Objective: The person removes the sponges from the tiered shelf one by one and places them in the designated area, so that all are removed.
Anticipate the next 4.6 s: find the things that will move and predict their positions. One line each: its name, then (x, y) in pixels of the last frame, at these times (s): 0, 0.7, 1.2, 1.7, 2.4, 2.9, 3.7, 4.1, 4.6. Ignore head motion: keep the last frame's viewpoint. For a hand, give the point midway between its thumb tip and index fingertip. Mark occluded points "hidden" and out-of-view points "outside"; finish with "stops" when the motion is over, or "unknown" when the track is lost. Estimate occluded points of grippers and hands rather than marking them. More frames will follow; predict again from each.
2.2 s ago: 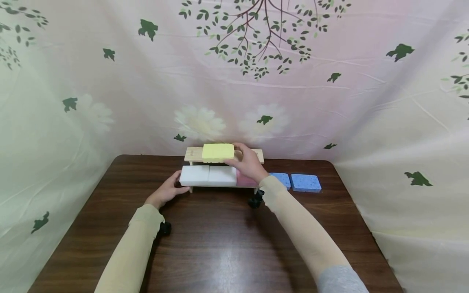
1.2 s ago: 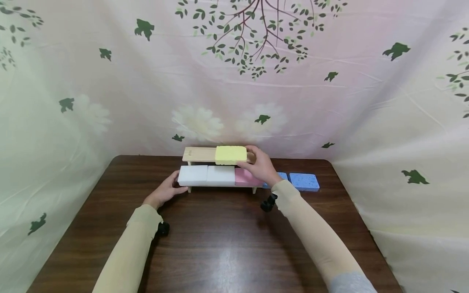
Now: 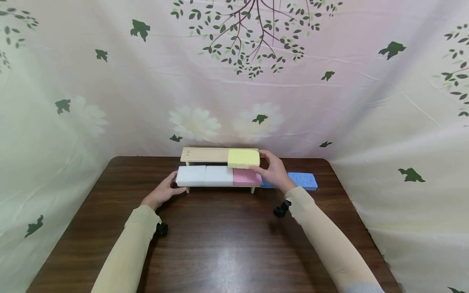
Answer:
yellow sponge: (243, 158) (254, 163) (260, 167) (264, 171) (270, 179) (272, 185) (279, 193) (278, 195) (276, 198)
right hand: (256, 159) (267, 164) (274, 168) (278, 172) (284, 180) (287, 186) (294, 195) (294, 197) (291, 200)

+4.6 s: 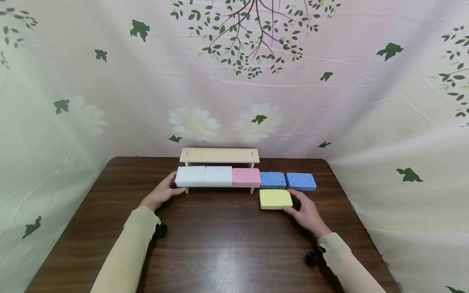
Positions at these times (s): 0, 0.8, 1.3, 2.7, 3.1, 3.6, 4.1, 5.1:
right hand: (290, 200) (291, 200) (290, 199) (292, 193) (279, 185) (269, 181) (261, 178) (257, 177)

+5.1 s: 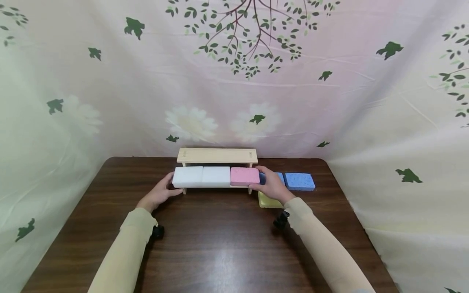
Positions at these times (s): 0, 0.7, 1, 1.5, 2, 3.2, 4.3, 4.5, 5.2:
pink sponge: (245, 176) (251, 177) (256, 180) (261, 181) (267, 185) (282, 191) (296, 193) (300, 194) (307, 196)
right hand: (256, 177) (263, 179) (268, 181) (272, 183) (279, 186) (296, 192) (311, 196) (314, 197) (321, 198)

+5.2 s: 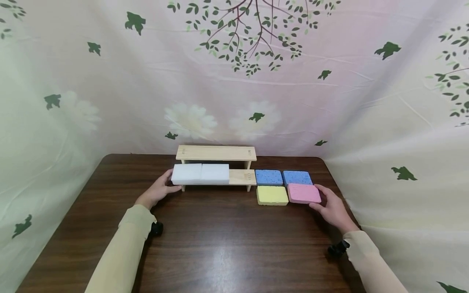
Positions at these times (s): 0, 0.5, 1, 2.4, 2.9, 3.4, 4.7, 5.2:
right hand: (318, 196) (319, 197) (318, 199) (315, 197) (316, 198) (314, 192) (254, 178) (240, 178)

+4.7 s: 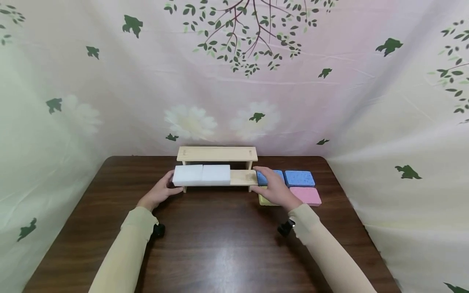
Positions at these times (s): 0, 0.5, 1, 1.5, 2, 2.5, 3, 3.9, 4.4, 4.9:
right hand: (255, 178) (241, 179) (236, 177) (232, 175) (230, 174) (228, 174) (229, 174) (231, 175) (233, 176) (237, 178)

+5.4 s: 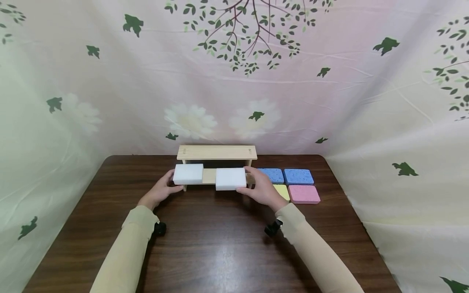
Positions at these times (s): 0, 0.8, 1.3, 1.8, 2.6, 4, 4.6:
white sponge: (231, 178) (238, 186) (243, 192) (249, 197) (264, 204) (276, 212) (277, 214)
right hand: (243, 179) (251, 186) (255, 193) (261, 198) (277, 205) (289, 214) (291, 216)

